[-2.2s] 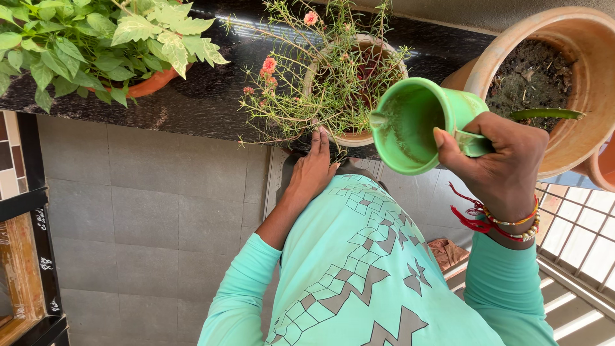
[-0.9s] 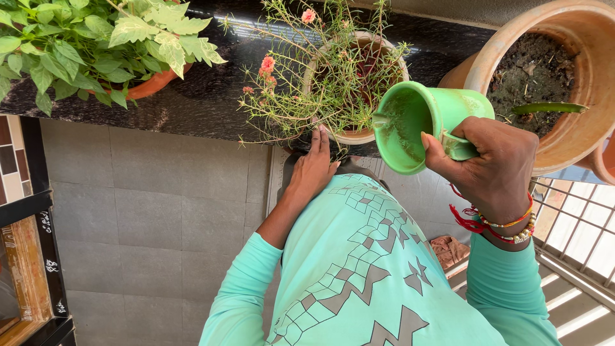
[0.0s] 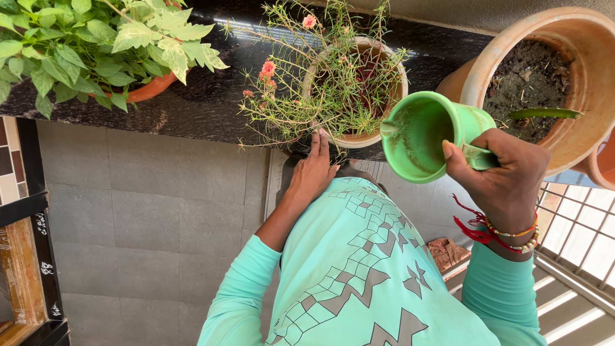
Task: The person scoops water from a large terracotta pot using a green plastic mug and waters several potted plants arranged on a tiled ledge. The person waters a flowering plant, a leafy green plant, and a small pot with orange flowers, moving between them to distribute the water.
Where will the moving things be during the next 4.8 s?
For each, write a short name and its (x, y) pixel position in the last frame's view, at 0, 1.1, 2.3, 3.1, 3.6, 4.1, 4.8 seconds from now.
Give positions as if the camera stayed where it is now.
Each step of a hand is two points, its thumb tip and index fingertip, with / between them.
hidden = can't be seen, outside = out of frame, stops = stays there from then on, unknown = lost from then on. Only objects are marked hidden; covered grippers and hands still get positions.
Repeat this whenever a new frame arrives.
green plastic mug: (434, 136) (428, 137) (433, 130) (439, 130) (430, 125) (447, 132) (460, 128)
right hand: (448, 148)/(476, 165) (434, 151)/(466, 160) (429, 148)/(463, 155) (446, 145)/(478, 159) (436, 138)/(467, 151) (457, 144)/(484, 160) (460, 141)/(488, 159)

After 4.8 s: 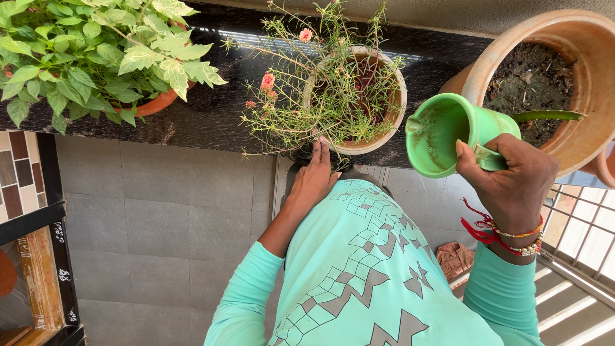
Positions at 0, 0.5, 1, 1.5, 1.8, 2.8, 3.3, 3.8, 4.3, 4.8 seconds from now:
green plastic mug: (457, 136) (459, 129) (456, 133) (438, 140) (429, 147) (392, 156) (391, 152) (384, 150) (361, 153) (271, 180)
left hand: (338, 173)/(319, 137) (338, 174)/(319, 138) (337, 174)/(319, 138) (334, 174)/(319, 138) (334, 175)/(320, 139) (324, 173)/(315, 136) (252, 182)/(249, 174) (204, 209)/(204, 206) (129, 149)/(118, 138) (108, 127)/(89, 112)
right hand: (458, 148)/(487, 166) (463, 140)/(490, 159) (467, 144)/(488, 161) (441, 155)/(471, 172) (436, 162)/(462, 182) (396, 171)/(419, 191) (386, 165)/(415, 185) (395, 156)/(418, 177) (381, 166)/(395, 186) (290, 198)/(306, 211)

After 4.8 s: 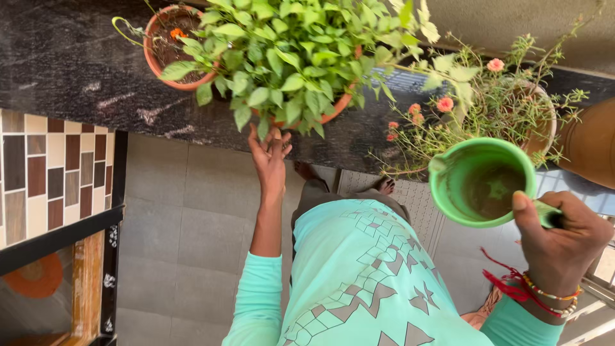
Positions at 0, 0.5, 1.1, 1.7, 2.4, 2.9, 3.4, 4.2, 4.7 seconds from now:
green plastic mug: (485, 183) (425, 160) (468, 149) (444, 149) (390, 100) (375, 76) (391, 85) (380, 71) (380, 85)
left hand: (277, 137)/(254, 124) (275, 140)/(258, 119) (290, 144)/(277, 124) (260, 135)/(252, 101) (243, 132)/(246, 102) (244, 133)/(245, 105) (243, 134)/(243, 105) (246, 137)/(247, 122) (245, 134)/(244, 106)
right hand: (520, 198)/(532, 211) (452, 175)/(470, 191) (493, 177)/(515, 175) (474, 180)/(482, 184) (402, 128)/(421, 139) (386, 105)/(405, 121) (416, 110)/(426, 129) (403, 88)/(415, 106) (396, 113)/(412, 129)

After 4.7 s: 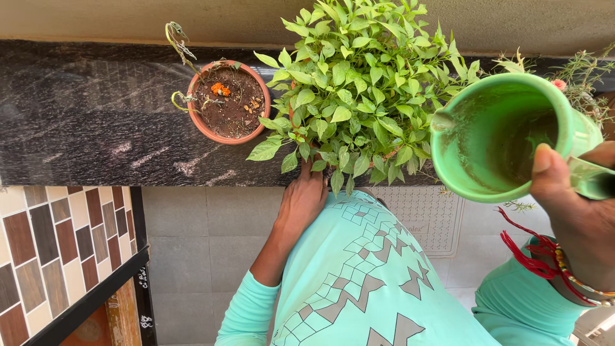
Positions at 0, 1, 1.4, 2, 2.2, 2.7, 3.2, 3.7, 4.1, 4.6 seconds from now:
green plastic mug: (511, 137) (519, 141) (516, 136) (520, 144) (521, 142) (521, 133) (519, 127) (519, 126) (524, 124) (523, 137)
right hand: (546, 169)/(562, 182) (535, 170)/(563, 185) (536, 173)/(560, 184) (557, 176)/(567, 190) (548, 166)/(558, 169) (542, 160)/(565, 162) (535, 145)/(552, 142) (533, 142)/(551, 141) (552, 148)/(553, 144) (547, 177)/(560, 178)

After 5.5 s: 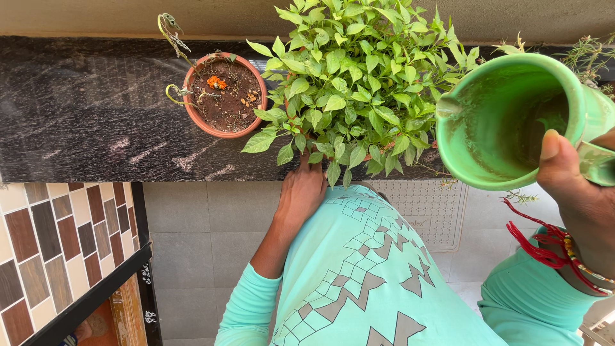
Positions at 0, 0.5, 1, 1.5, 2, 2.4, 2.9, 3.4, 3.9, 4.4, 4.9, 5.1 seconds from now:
green plastic mug: (521, 122) (518, 117) (516, 127) (509, 133) (500, 141) (483, 159) (475, 151) (487, 129) (493, 135) (487, 131) (471, 159) (462, 165)
left hand: (325, 175)/(315, 154) (322, 176)/(315, 155) (322, 175)/(313, 154) (323, 177)/(313, 153) (322, 177)/(314, 148) (318, 177)/(311, 147) (315, 178)/(310, 146) (318, 179)/(314, 149) (321, 179)/(312, 148) (321, 178)/(312, 151) (315, 178)/(311, 145) (314, 176)/(310, 140)
right hand: (544, 142)/(555, 143) (523, 158)/(554, 165) (541, 151)/(544, 151) (513, 170)/(546, 187) (527, 171)/(544, 188) (498, 201)/(517, 215) (493, 175)/(511, 198) (507, 150)/(530, 170) (524, 159)/(546, 178) (502, 158)/(527, 176) (499, 190)/(514, 204) (476, 189)/(494, 210)

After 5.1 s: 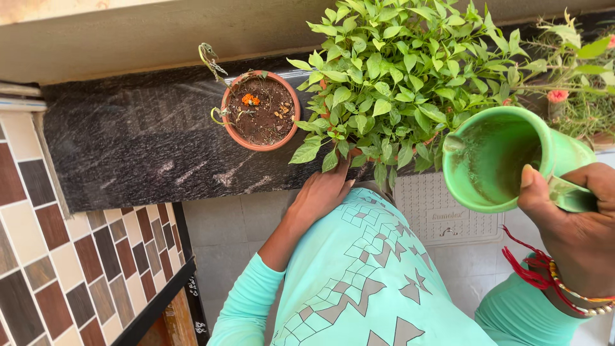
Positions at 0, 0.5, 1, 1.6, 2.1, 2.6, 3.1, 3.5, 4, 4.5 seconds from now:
green plastic mug: (511, 160) (515, 155) (527, 148) (526, 137) (532, 145) (526, 134) (499, 154) (427, 178) (271, 187) (261, 150)
left hand: (352, 183)/(345, 148) (352, 183)/(348, 151) (352, 183)/(346, 149) (353, 184)/(345, 147) (353, 185)/(344, 149) (354, 185)/(344, 149) (343, 181)/(340, 150) (269, 168)/(267, 162) (248, 155)/(224, 142) (252, 158)/(224, 139)
right hand: (530, 184)/(553, 203) (528, 186)/(554, 204) (546, 185)/(563, 196) (563, 158)/(570, 151) (554, 176)/(564, 184) (559, 151)/(562, 147) (527, 171)/(529, 132) (467, 205)/(481, 211) (287, 195)/(309, 205) (263, 153)/(288, 162)

